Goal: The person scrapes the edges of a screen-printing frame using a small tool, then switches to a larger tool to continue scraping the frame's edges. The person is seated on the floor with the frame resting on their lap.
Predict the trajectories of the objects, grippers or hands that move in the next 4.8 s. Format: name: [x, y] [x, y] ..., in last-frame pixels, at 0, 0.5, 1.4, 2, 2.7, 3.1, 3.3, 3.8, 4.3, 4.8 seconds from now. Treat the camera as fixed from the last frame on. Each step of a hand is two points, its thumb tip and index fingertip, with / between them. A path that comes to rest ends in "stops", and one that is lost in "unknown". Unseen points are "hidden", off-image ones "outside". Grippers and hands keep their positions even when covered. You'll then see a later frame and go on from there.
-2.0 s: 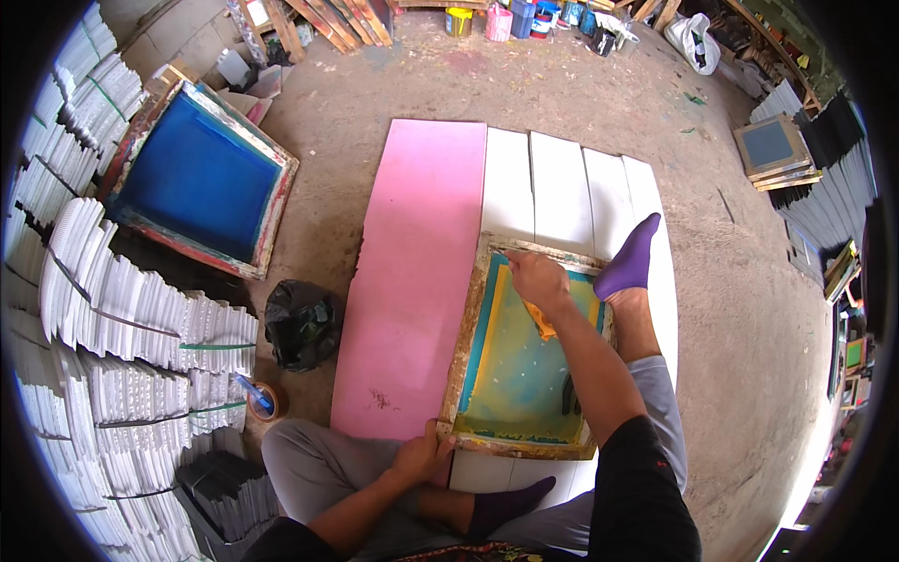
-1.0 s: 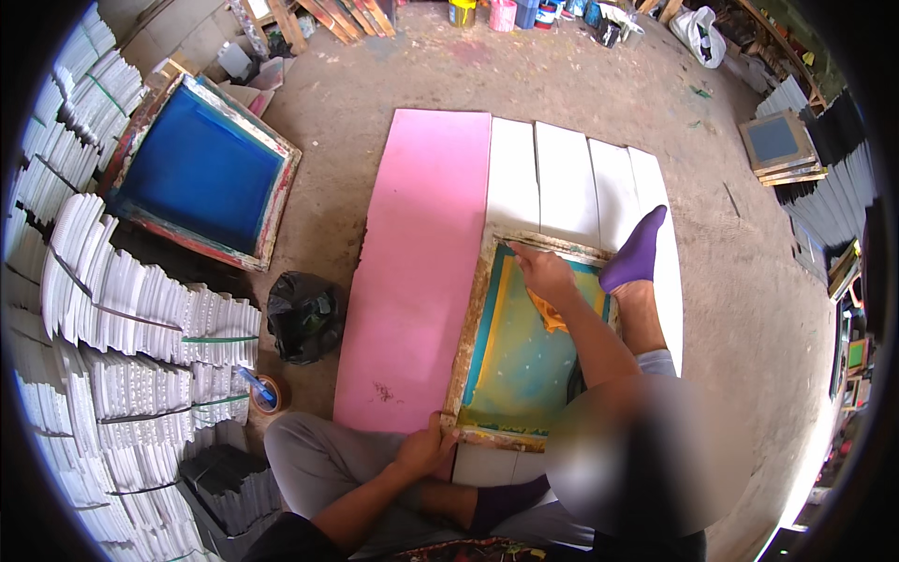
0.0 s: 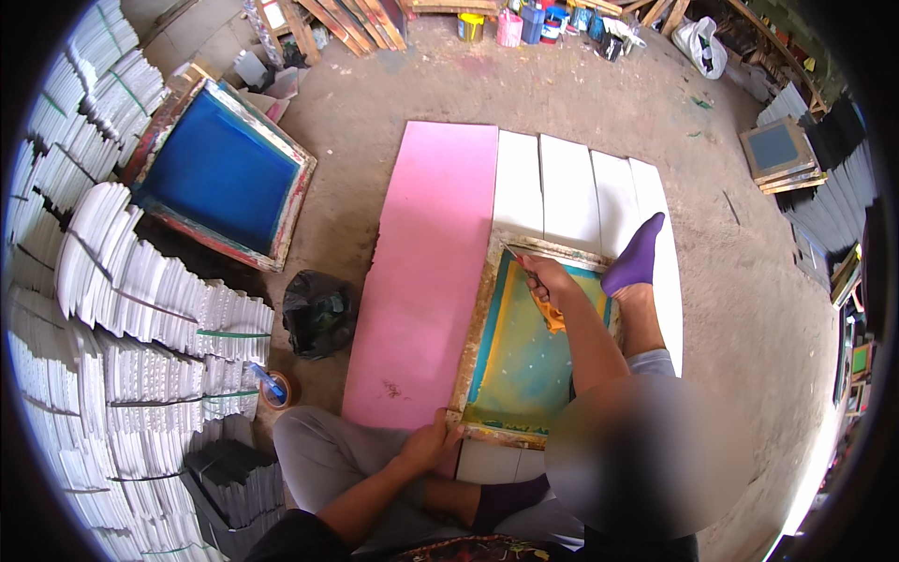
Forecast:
wooden screen-printing frame with yellow-green mesh: [534, 344] [553, 334] [548, 341] [540, 336] [543, 346] [544, 347] [544, 347] [545, 340] [540, 328] [530, 327]
small thin red-handled screwdriver: [520, 259] [540, 370] [575, 417] [568, 410] stops
dark green rag: hidden hidden [627, 354] [627, 354] [633, 339] [643, 313] [650, 318] [638, 275] stops
large screwdriver with red and clear handle: hidden hidden [628, 361] [628, 361] [656, 338] [667, 313] [695, 318] stops
left hand: [460, 428]/[442, 415] [478, 408]/[458, 397] [459, 404]/[434, 391] [459, 392]/[440, 380] [455, 402]/[436, 390] [444, 396]/[433, 384] [443, 381]/[463, 366] [473, 405]/[482, 405] [512, 427]/[533, 403] [468, 389]/[475, 365]
right hand: [525, 259]/[516, 257] [546, 337]/[554, 329] [543, 377]/[556, 374] [590, 387]/[609, 378] [638, 343]/[649, 333] [652, 319]/[663, 304] [623, 339]/[637, 329] [604, 338]/[618, 323] [603, 306]/[611, 282] [615, 312]/[621, 298]

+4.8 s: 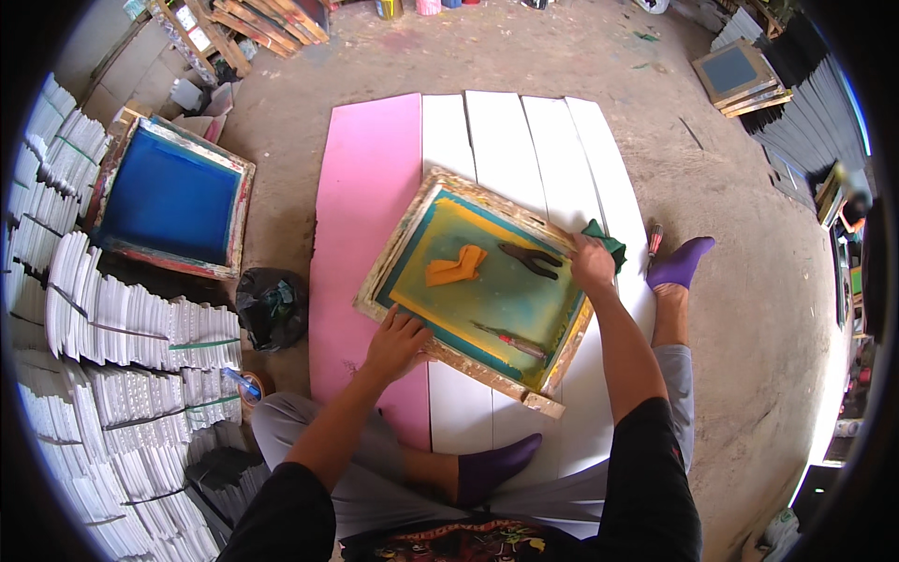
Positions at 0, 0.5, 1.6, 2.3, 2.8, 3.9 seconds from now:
wooden screen-printing frame with yellow-green mesh: [480, 285] [476, 281] [461, 268] [468, 270] stops
black pliers: [530, 257] [530, 257] [479, 231] [564, 365] [549, 368] [551, 365]
left hand: [428, 359]/[428, 334] [432, 364]/[427, 339] [447, 359]/[434, 337] [440, 358]/[433, 323] [434, 383]/[426, 358] [436, 386]/[430, 365]
right hand: [572, 256]/[576, 240] [560, 278]/[582, 258] [493, 245]/[501, 224] [553, 354]/[553, 353] [540, 359]/[545, 358] [545, 367]/[553, 361]

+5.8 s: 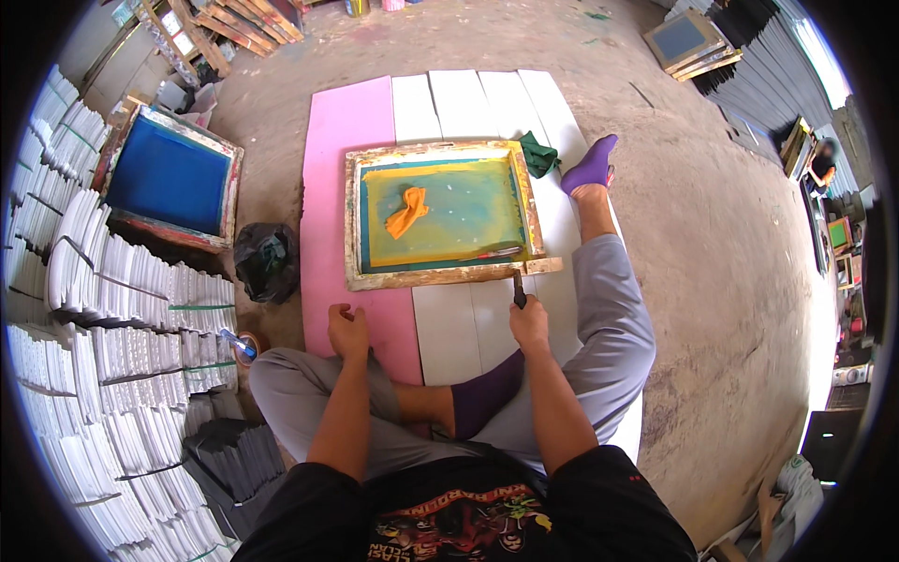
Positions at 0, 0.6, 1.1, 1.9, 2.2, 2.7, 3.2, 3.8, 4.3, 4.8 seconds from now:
black pliers: [520, 292] [519, 289] [476, 309] [513, 294] [512, 291] [513, 290] [517, 291] [445, 320] [409, 327] [509, 294]
left hand: [360, 309]/[347, 308] [424, 311]/[417, 289] [439, 298]/[431, 287] [357, 310]/[343, 309] [411, 309]/[397, 287] [436, 308]/[425, 284] [435, 306]/[426, 281] [418, 301]/[414, 294] [356, 306]/[353, 312] [441, 312]/[430, 289]
right hand: [514, 303]/[520, 304] [516, 304]/[523, 301] [473, 326]/[472, 321] [504, 303]/[513, 304] [505, 299]/[514, 302] [517, 307]/[521, 302] [513, 307]/[516, 303] [442, 340]/[442, 333] [404, 332]/[407, 335] [500, 302]/[508, 304]

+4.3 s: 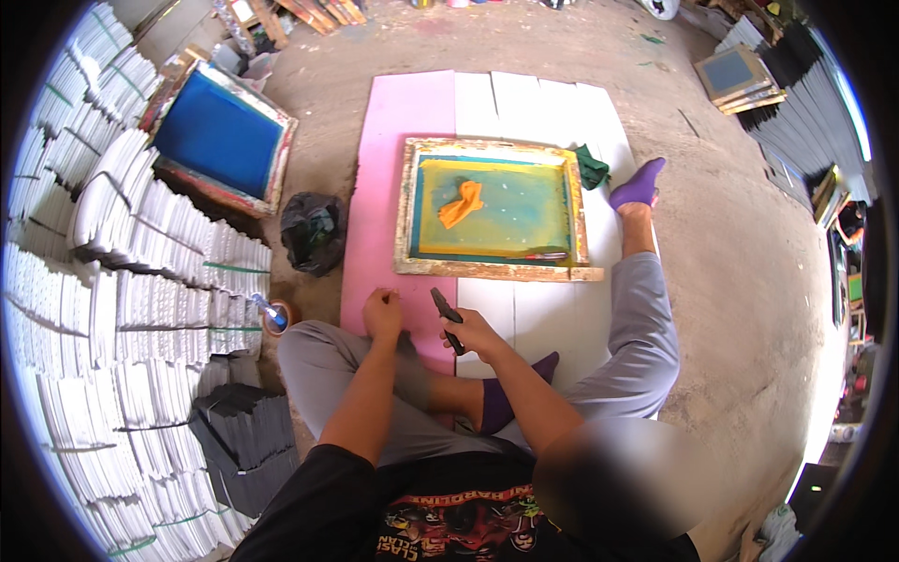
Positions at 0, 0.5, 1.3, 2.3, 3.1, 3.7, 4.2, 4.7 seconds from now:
black pliers: [448, 316] [548, 298] [546, 292] [444, 320] [540, 295] [541, 290] [531, 302] [451, 320]
left hand: [396, 289]/[391, 295] [482, 306]/[475, 282] [493, 309]/[487, 289] [414, 290]/[411, 293] [477, 304]/[471, 278] [479, 306]/[471, 287] [478, 299]/[470, 284] [425, 291]/[420, 290]
right hand: [442, 321]/[444, 324] [539, 304]/[546, 307] [544, 308]/[551, 305] [439, 325]/[439, 328] [532, 302]/[540, 307] [534, 302]/[544, 305] [517, 316]/[519, 312] [446, 327]/[445, 328]

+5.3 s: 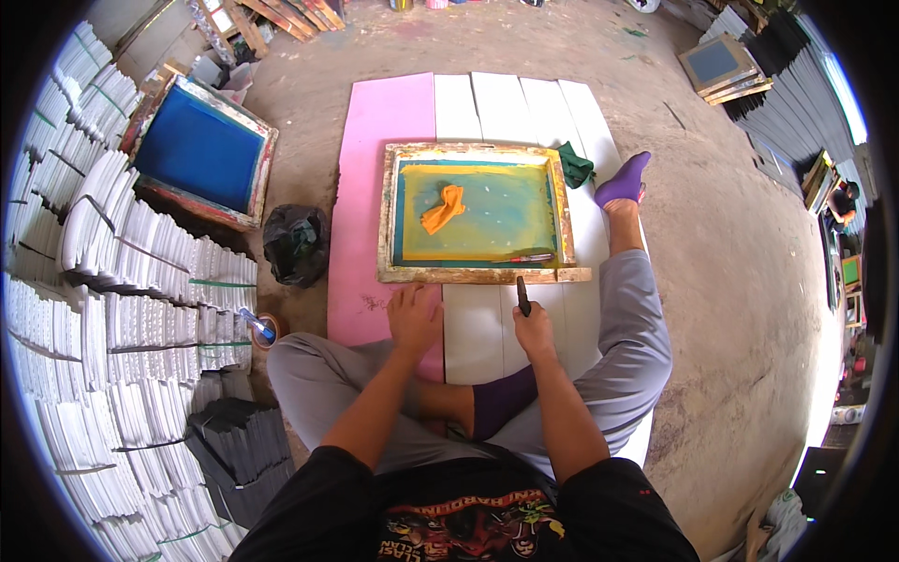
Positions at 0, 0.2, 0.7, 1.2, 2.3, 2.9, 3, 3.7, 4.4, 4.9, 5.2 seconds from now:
black pliers: [524, 299] [522, 296] [521, 292] [519, 300] [503, 300] [513, 293] [514, 293] [513, 296] [462, 324] [473, 313] [505, 301]
left hand: [437, 305]/[428, 290] [455, 307]/[447, 286] [457, 309]/[448, 289] [455, 304]/[446, 286] [406, 299]/[395, 288] [468, 314]/[462, 291] [468, 314]/[462, 291] [467, 312]/[461, 294] [444, 298]/[440, 293] [379, 300]/[372, 304] [403, 297]/[393, 294]
right hand: [513, 307]/[520, 312] [515, 304]/[524, 308] [516, 306]/[525, 307] [508, 320]/[510, 316] [493, 307]/[502, 314] [506, 302]/[518, 308] [507, 302]/[518, 307] [514, 316]/[519, 311] [455, 340]/[458, 335] [466, 318]/[469, 327] [498, 308]/[501, 317]

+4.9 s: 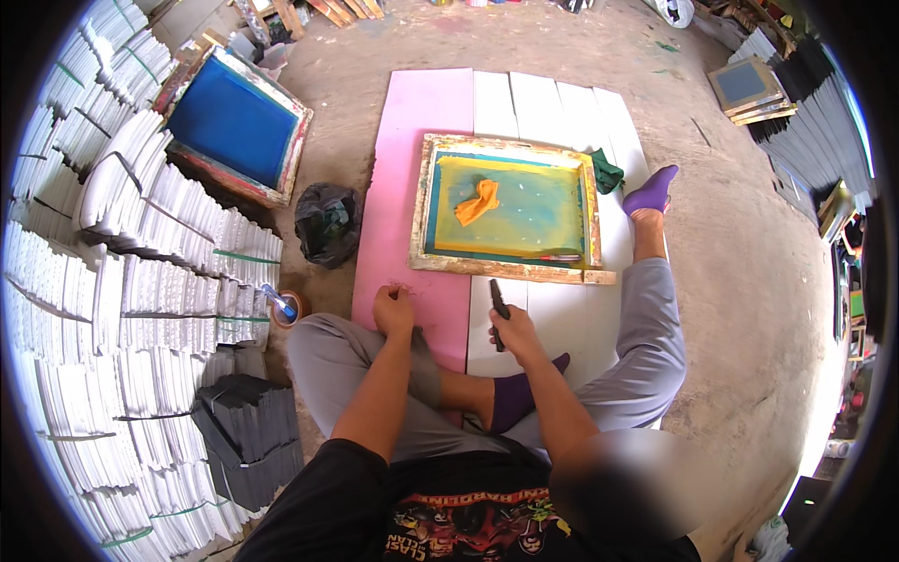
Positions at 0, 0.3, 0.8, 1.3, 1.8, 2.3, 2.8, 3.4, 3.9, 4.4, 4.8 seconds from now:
black pliers: [499, 306] [531, 297] [533, 293] [536, 292] [531, 298] [529, 292] [531, 298] [461, 314] [500, 302] [525, 292] [527, 290]
left hand: [405, 286]/[398, 289] [430, 285]/[420, 282] [478, 284]/[470, 278] [482, 287]/[474, 270] [477, 291]/[471, 271] [477, 291]/[471, 268] [477, 292]/[471, 271] [438, 282]/[438, 284] [408, 283]/[398, 282] [477, 304]/[470, 275] [478, 307]/[472, 276]
right hand: [492, 311]/[494, 320] [523, 303]/[525, 313] [526, 301]/[530, 316] [534, 306]/[541, 309] [521, 312]/[523, 315] [524, 304]/[529, 309] [521, 314]/[523, 314] [456, 330]/[457, 328] [491, 307]/[496, 318] [517, 296]/[521, 310] [523, 303]/[530, 307]

